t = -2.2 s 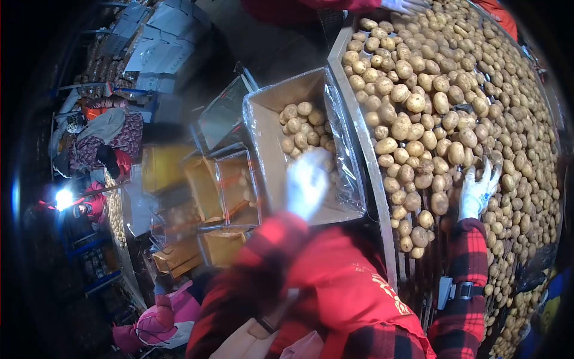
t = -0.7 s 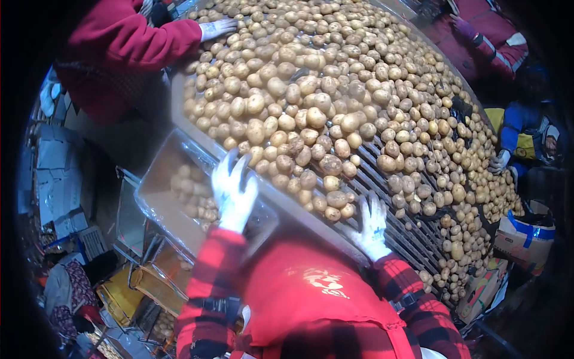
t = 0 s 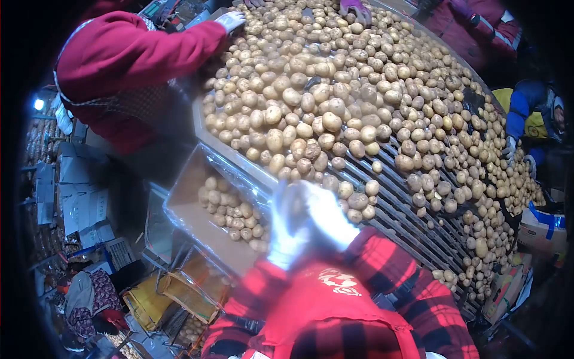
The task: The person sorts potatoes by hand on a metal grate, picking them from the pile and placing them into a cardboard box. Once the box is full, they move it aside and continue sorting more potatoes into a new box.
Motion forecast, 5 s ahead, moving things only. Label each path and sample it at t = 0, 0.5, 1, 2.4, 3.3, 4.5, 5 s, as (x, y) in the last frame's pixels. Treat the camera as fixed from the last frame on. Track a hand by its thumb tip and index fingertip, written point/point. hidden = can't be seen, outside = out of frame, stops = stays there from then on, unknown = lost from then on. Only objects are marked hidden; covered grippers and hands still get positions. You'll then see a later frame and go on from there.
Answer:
handful of large potatoes: hidden hidden hidden hidden hidden (385, 229) (371, 218)
left hand: (303, 213)/(280, 186) (259, 204)/(256, 188) (313, 157)/(312, 140) (465, 126)/(462, 114) (415, 162)/(419, 144) (391, 208)/(399, 220) (372, 197)/(384, 203)
right hand: (298, 197)/(297, 187) (410, 228)/(434, 211) (394, 157)/(423, 135) (473, 129)/(484, 125) (464, 186)/(476, 180) (437, 209)/(442, 192) (469, 185)/(471, 177)

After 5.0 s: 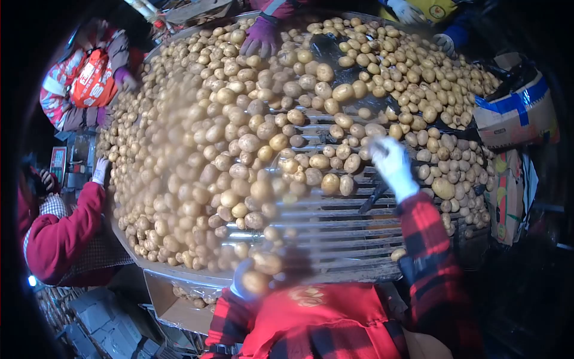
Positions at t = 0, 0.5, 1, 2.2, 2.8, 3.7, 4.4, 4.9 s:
handful of large potatoes: (261, 272) (268, 264) (266, 261) (248, 322) (246, 320) (218, 356) hidden hidden
brownish potato: hidden (341, 103) (345, 135) (230, 239) hidden hidden hidden hidden
left hand: (246, 258)/(273, 245) (256, 251)/(275, 241) (246, 248)/(269, 232) (235, 317)/(250, 300) (232, 315)/(248, 299) (211, 351)/(203, 351) (214, 305)/(202, 297) (203, 247)/(189, 236)
right hand: (367, 151)/(367, 138) (347, 110)/(340, 97) (344, 146)/(335, 128) (231, 249)/(223, 233) (238, 183)/(222, 168) (226, 303)/(211, 300) (300, 272)/(290, 257) (256, 241)/(241, 212)

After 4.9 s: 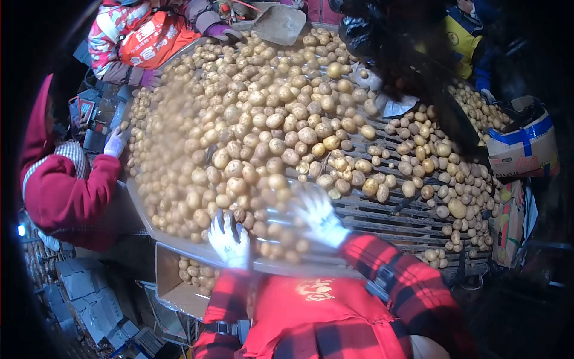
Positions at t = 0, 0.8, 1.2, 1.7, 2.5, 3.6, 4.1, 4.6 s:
left hand: (239, 226)/(229, 212) (239, 228)/(228, 213) (234, 226)/(225, 215) (303, 232)/(310, 221) (288, 284)/(300, 280) outside (268, 261)/(265, 246) (320, 237)/(323, 222)
right hand: (295, 229)/(289, 197) (350, 210)/(354, 185) (299, 175)/(296, 170) (345, 200)/(343, 185) (325, 201)/(324, 196) (280, 291)/(277, 289) (338, 239)/(337, 219) (421, 180)/(404, 164)

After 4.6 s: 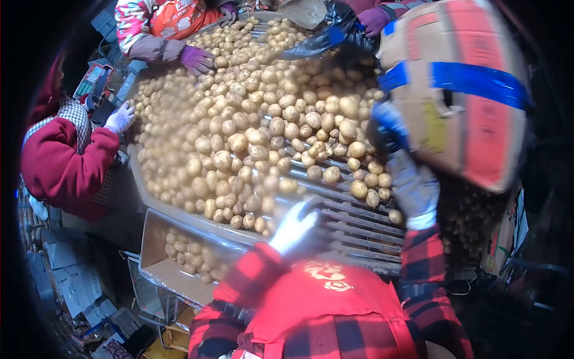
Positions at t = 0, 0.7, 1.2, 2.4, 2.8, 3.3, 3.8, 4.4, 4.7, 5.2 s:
small yellow potato: hidden hidden (319, 227) (283, 248) (284, 252) (285, 250) (263, 238) (228, 320) (219, 346) hidden
large round yellow potato: hidden hidden hidden hidden hidden (355, 89) (274, 212) (216, 303) (200, 335) hidden
oval brown potato: hidden hidden hidden hidden hidden (373, 103) (303, 214) (201, 282) (195, 286) hidden
left hand: (320, 214)/(323, 201) (300, 225)/(302, 215) (290, 220)/(296, 209) (280, 227)/(290, 232) (283, 232)/(292, 239) (287, 230)/(296, 231) (257, 204)/(282, 192) (203, 310)/(209, 286) (199, 343)/(194, 334) (245, 354)/(245, 355)
right hand: (420, 169)/(406, 152) (323, 193)/(322, 171) (311, 161)/(313, 140) (332, 95)/(329, 84) (349, 79)/(349, 74) (356, 96)/(350, 77) (281, 203)/(267, 200) (190, 278)/(195, 276) (216, 291)/(205, 288) (238, 290)/(229, 284)

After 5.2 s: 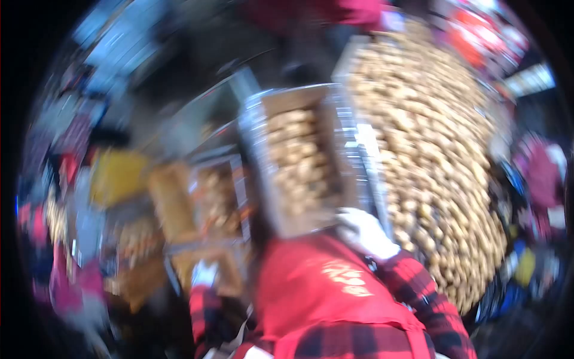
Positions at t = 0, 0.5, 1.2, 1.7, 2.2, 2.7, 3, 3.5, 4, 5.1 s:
handful of round potatoes: hidden hidden hidden hidden hidden hidden hidden (420, 225) (432, 215) (407, 218)
left hand: (213, 260)/(207, 259) (368, 181)/(372, 171) (400, 190)/(419, 163) (422, 137)/(438, 134) (460, 187)/(474, 180) (440, 183)/(451, 179) (428, 218)/(432, 211) (431, 224)/(430, 216) (440, 202)/(441, 213) (411, 196)/(416, 207)
right hand: (344, 230)/(340, 216) (408, 241)/(419, 228) (407, 204)/(423, 185) (429, 157)/(433, 146) (463, 205)/(475, 200) (435, 243)/(444, 234) (451, 210)/(458, 202) (460, 207)/(464, 199) (446, 214)/(452, 204) (427, 224)/(445, 210)

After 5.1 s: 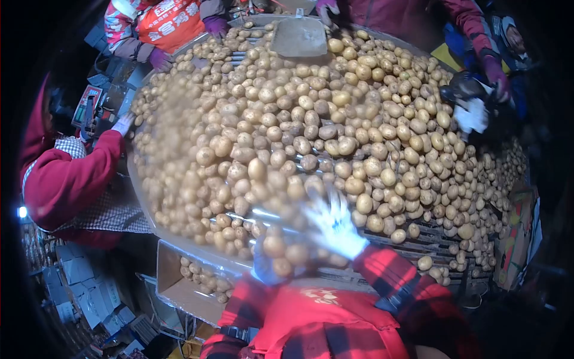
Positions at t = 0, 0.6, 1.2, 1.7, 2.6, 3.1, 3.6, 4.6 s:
handful of round potatoes: (284, 255) (279, 264) (292, 267) (286, 281) hidden hidden hidden hidden
left hand: (262, 240)/(285, 230) (270, 263)/(290, 248) (278, 253)/(302, 245) (271, 271)/(286, 259) (211, 271)/(217, 252) (289, 271)/(293, 261) (285, 265)/(291, 255) (348, 272)/(358, 258)
right hand: (309, 231)/(302, 202) (387, 214)/(397, 192) (312, 242)/(304, 220) (324, 228)/(317, 198) (350, 225)/(356, 205) (382, 284)/(382, 272) (368, 278)/(362, 267) (412, 229)/(424, 212)

